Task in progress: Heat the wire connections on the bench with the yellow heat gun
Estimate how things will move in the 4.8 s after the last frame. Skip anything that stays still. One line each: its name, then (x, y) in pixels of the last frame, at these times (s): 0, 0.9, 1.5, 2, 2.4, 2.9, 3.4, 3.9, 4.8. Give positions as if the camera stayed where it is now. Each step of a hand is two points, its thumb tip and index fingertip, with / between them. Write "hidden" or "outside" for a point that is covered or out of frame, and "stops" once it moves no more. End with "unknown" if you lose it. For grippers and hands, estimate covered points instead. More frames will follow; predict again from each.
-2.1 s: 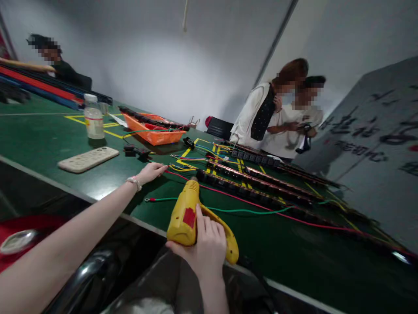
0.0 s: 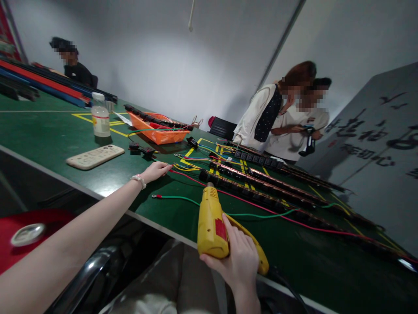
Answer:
yellow heat gun: (216, 227) (183, 216) (180, 215) (205, 222) (216, 227) (205, 219) (191, 213) stops
left hand: (173, 166)/(164, 174) (177, 168)/(167, 176) (176, 168)/(167, 177) (176, 168)/(166, 176) (176, 169)/(167, 176) (175, 171)/(171, 177) (182, 179)/(181, 181) (185, 192)/(179, 193) (183, 176)/(184, 174)
right hand: (199, 254)/(224, 216) (162, 242)/(192, 203) (161, 242)/(188, 202) (190, 250)/(214, 211) (202, 254)/(225, 217) (186, 243)/(214, 209) (168, 238)/(201, 203) (167, 239)/(199, 204) (171, 234)/(199, 203)

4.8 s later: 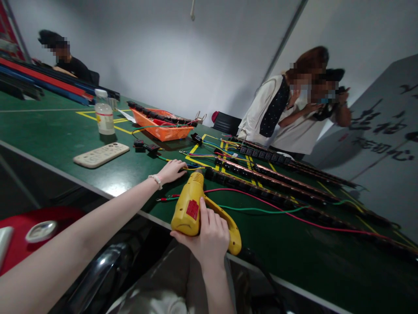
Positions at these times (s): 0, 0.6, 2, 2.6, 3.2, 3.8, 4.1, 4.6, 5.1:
yellow heat gun: (193, 208) (201, 208) (180, 211) (168, 205) (181, 209) (201, 205) (201, 205) (200, 205) (177, 207)
left hand: (186, 172)/(187, 170) (183, 173)/(184, 174) (178, 166)/(177, 170) (176, 162)/(174, 168) stops
right hand: (173, 229)/(202, 199) (182, 230)/(211, 198) (192, 229)/(198, 213) (181, 224)/(187, 204) (195, 228)/(200, 209) (211, 224)/(220, 210) (210, 225)/(220, 209) (208, 225)/(218, 209) (189, 225)/(198, 207)

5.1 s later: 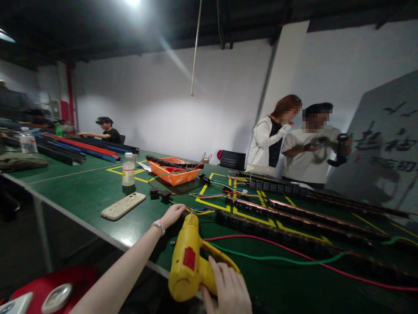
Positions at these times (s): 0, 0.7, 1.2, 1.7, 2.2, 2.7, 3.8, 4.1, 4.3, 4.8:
yellow heat gun: (189, 259) (185, 257) (206, 255) (211, 250) (207, 255) (185, 254) (195, 254) (206, 253) (211, 250) (210, 253)
right hand: (203, 282)/(211, 257) (198, 280)/(206, 256) (220, 280)/(227, 256) (222, 275)/(231, 254) (218, 281)/(227, 259) (196, 279)/(205, 253) (207, 279)/(215, 254) (218, 279)/(226, 256) (223, 277)/(231, 256) (221, 281)/(229, 259)

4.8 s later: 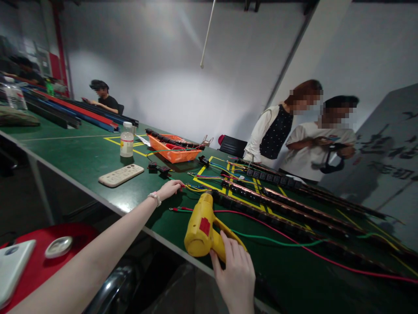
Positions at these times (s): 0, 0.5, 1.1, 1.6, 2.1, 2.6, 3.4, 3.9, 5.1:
yellow heat gun: (204, 227) (179, 224) (181, 225) (204, 226) (207, 226) (179, 224) (181, 224) (204, 226) (173, 218)
right hand: (211, 250)/(222, 233) (188, 246)/(198, 227) (190, 247)/(201, 228) (212, 249)/(222, 232) (214, 248)/(224, 232) (188, 245)/(199, 227) (192, 244)/(201, 227) (213, 248)/(222, 232) (180, 239)/(192, 222)

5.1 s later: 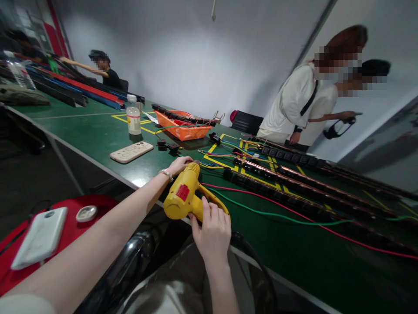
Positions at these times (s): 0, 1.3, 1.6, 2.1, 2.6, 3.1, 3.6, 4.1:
yellow heat gun: (185, 194) (221, 202) (221, 202) (198, 202) (185, 196) (202, 206) (221, 205) (219, 205)
right hand: (193, 214)/(204, 198) (231, 224)/(240, 209) (229, 224)/(241, 209) (208, 223)/(217, 206) (195, 216)/(205, 199) (212, 227)/(221, 209) (230, 228)/(240, 212) (227, 228)/(238, 212)

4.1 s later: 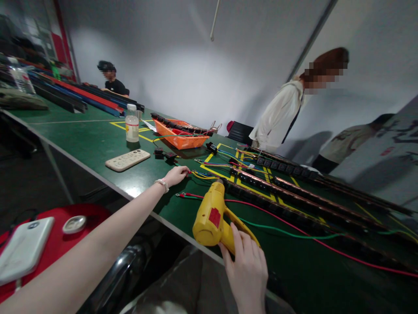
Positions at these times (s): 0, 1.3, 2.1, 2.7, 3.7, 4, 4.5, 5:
yellow heat gun: (214, 217) (188, 211) (213, 213) (191, 210) (194, 212) (207, 214) (214, 213) (195, 211)
left hand: (186, 172)/(190, 173) (187, 173)/(190, 174) (187, 172)/(190, 173) (186, 173)/(190, 173) (187, 172)/(191, 173) (185, 171)/(190, 172) (165, 160)/(168, 159) (142, 161)/(128, 156)
right hand: (222, 241)/(233, 225) (198, 233)/(208, 215) (220, 237)/(231, 222) (200, 233)/(210, 217) (204, 234)/(212, 216) (216, 236)/(225, 219) (223, 237)/(233, 220) (204, 233)/(214, 216)

